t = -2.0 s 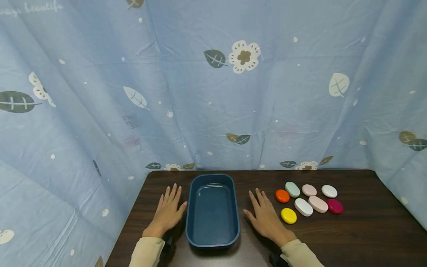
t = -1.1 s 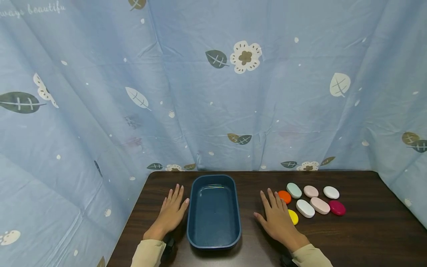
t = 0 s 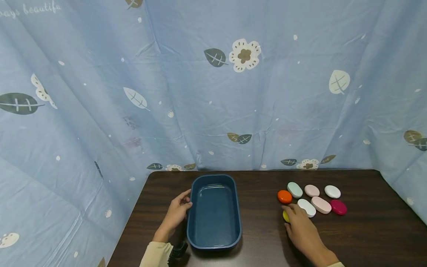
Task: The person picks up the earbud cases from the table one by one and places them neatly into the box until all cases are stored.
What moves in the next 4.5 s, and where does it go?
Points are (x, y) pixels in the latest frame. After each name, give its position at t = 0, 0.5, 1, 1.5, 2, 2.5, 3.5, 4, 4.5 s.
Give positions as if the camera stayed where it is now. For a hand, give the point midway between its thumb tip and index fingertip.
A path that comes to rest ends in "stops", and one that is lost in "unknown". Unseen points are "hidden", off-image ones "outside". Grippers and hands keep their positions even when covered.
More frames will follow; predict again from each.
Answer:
round yellow earbud case: (288, 216) (285, 214) (266, 199) (241, 188) (224, 188) (215, 191) (211, 197) stops
right hand: (284, 218) (282, 216) (262, 202) (237, 192) (218, 191) (210, 193) (213, 193) (232, 183) (259, 188)

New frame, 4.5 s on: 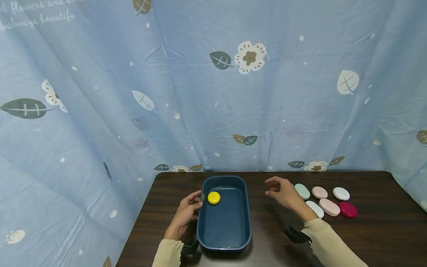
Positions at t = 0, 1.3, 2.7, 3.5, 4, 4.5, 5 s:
round orange earbud case: hidden (291, 197) (262, 186) (238, 184) (233, 186) (230, 189) (228, 191)
right hand: (265, 189) (290, 198) (260, 189) (235, 187) (230, 188) (227, 191) (226, 194)

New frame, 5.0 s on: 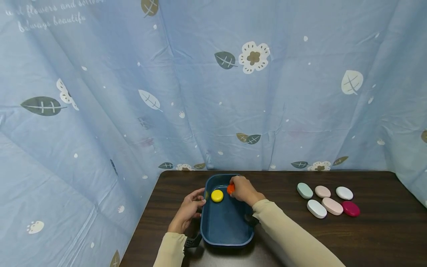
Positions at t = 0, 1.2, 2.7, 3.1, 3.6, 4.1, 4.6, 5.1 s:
oblong white earbud case: hidden (317, 211) (316, 210) (316, 209) (315, 209) (312, 209) (294, 203) (272, 197)
right hand: (229, 192) (256, 186) (317, 212) (317, 210) (316, 210) (312, 210) (295, 205) (272, 199)

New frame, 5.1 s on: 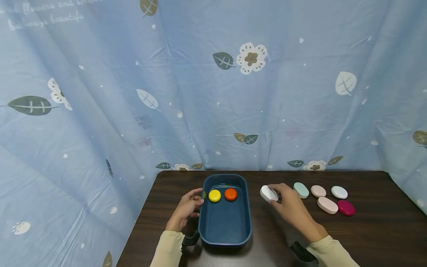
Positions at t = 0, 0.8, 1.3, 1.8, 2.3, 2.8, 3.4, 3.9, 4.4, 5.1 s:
oblong white earbud case: (270, 194) (240, 193) (224, 197) (219, 204) stops
mint green earbud case: (301, 190) (301, 190) (301, 190) (301, 190) (301, 190) (301, 190) (301, 190) (301, 187) (299, 187) (291, 185)
right hand: (269, 196) (238, 196) (221, 199) (216, 206) (217, 205) (247, 186) (295, 184) (301, 188) (300, 189) (290, 186)

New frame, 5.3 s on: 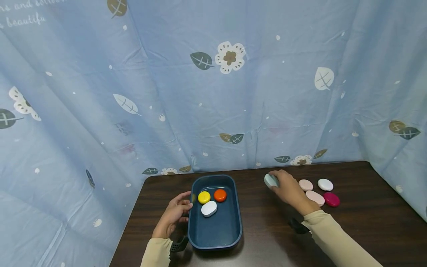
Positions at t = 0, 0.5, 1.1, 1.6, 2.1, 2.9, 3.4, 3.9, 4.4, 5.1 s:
mint green earbud case: (272, 181) (253, 182) (235, 189) (226, 195) (224, 201) (222, 205) (223, 208) stops
right hand: (270, 182) (251, 183) (233, 191) (224, 199) (221, 204) (222, 209) (222, 206) (237, 198) (267, 196) (300, 200)

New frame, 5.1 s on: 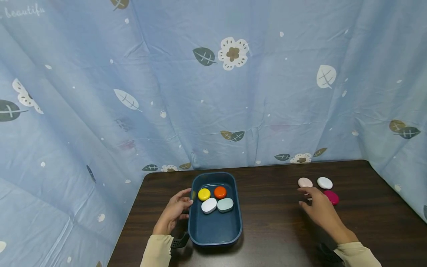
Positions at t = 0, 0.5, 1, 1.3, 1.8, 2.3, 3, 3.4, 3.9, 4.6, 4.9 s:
oblong pale pink earbud case: (310, 197) (314, 196) (314, 196) (314, 196) (312, 197) (293, 195) (250, 195) (232, 200) (218, 205) (208, 215) (206, 217)
right hand: (299, 198) (314, 198) (316, 198) (316, 197) (314, 199) (295, 197) (250, 197) (231, 202) (218, 210) (206, 219) (204, 221)

